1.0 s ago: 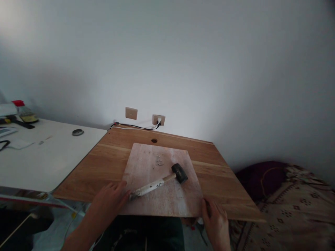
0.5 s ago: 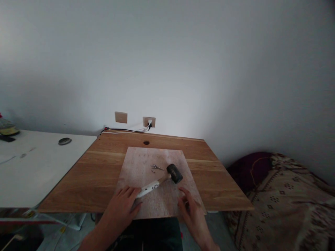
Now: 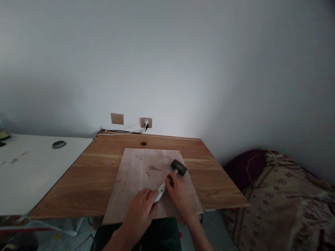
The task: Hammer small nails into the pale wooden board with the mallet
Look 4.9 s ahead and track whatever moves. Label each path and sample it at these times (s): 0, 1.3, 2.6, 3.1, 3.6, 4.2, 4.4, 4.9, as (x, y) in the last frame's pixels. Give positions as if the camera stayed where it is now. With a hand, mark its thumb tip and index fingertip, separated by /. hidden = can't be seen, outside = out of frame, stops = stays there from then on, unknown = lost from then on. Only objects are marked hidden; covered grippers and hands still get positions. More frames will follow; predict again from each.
black-headed mallet with white handle: (167, 181) (223, 180) (223, 180) (223, 180) (223, 180) (223, 180) (180, 174) (189, 170)
pale wooden board: (152, 181) (154, 182) (198, 177) (189, 178) (163, 178) (158, 177) stops
pile of small nails: (153, 168) (153, 168) (153, 168) (153, 168) (153, 168) (153, 168) (153, 168) (157, 162)
left hand: (154, 204)/(160, 196) (119, 191)/(118, 185) (183, 195)/(186, 187) (169, 186)/(171, 186) (140, 185)/(141, 185) (148, 153)/(146, 155) (150, 152)/(148, 153) (150, 157)/(149, 157)
right hand: (167, 179)/(165, 178) (179, 199)/(175, 196) (240, 198)/(239, 193) (227, 202)/(225, 196) (200, 202)/(201, 193) (184, 174)/(183, 177) (176, 172)/(179, 178) (185, 168)/(183, 171)

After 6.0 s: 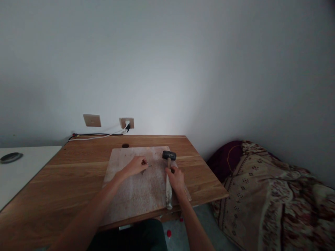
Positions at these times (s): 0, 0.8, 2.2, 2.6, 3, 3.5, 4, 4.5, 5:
black-headed mallet with white handle: (169, 174) (171, 169) (166, 157) (166, 157) (164, 158) (163, 159) stops
small metal nail: hidden (155, 149) (162, 151) (161, 149) (161, 150) (161, 150) hidden hidden hidden
left hand: (145, 165)/(146, 167) (156, 150)/(158, 147) (160, 154)/(163, 151) (160, 154)/(163, 150) (159, 154)/(162, 148) (159, 154)/(163, 147) (159, 154)/(163, 148) (159, 154)/(163, 149) (148, 160)/(150, 156)
right hand: (168, 169)/(167, 172) (170, 166)/(169, 168) (168, 152)/(170, 155) (169, 153)/(166, 154) (166, 154)/(165, 156) (164, 156)/(164, 160) (164, 156)/(164, 160) stops

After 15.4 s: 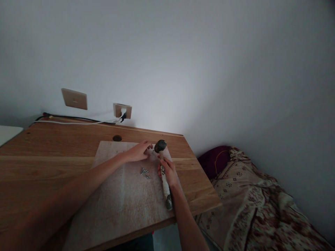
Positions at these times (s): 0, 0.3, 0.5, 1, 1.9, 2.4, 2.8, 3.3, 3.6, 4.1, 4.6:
small metal nail: hidden hidden hidden (146, 160) (146, 149) stops
left hand: (147, 155)/(152, 151) (146, 174)/(144, 170) (143, 176)/(145, 175) (142, 165)/(144, 166) (144, 152)/(147, 151) (145, 152)/(148, 152) (146, 151)/(146, 151) (146, 152)/(148, 153) (146, 152)/(150, 149) stops
right hand: (161, 160)/(157, 160) (160, 159)/(157, 159) (160, 160)/(157, 158) (159, 160)/(157, 159) (159, 160)/(156, 161) (159, 160)/(157, 161) (159, 160)/(157, 162) (160, 160)/(156, 159) (160, 160)/(154, 157) (155, 161)/(154, 167) (156, 161)/(153, 162)

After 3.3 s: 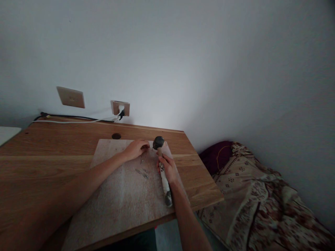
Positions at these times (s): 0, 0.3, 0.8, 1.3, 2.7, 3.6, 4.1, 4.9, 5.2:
black-headed mallet with white handle: (162, 167) (162, 168) (158, 168) (159, 168) (159, 167) (160, 167) (160, 168) (152, 170) (151, 168)
left hand: (145, 149)/(148, 150) (146, 149)/(149, 146) (144, 149)/(149, 144) (145, 149)/(150, 144) (144, 156)/(143, 155) (138, 148)/(143, 148) (138, 150)/(143, 150) (138, 149)/(144, 143) (138, 149)/(144, 142)
right hand: (159, 157)/(156, 156) (159, 157)/(154, 154) (153, 158)/(153, 164) (155, 158)/(152, 159) (155, 157)/(152, 156) (157, 157)/(153, 154) (156, 157)/(153, 155) (148, 159)/(144, 156) (145, 158)/(143, 158)

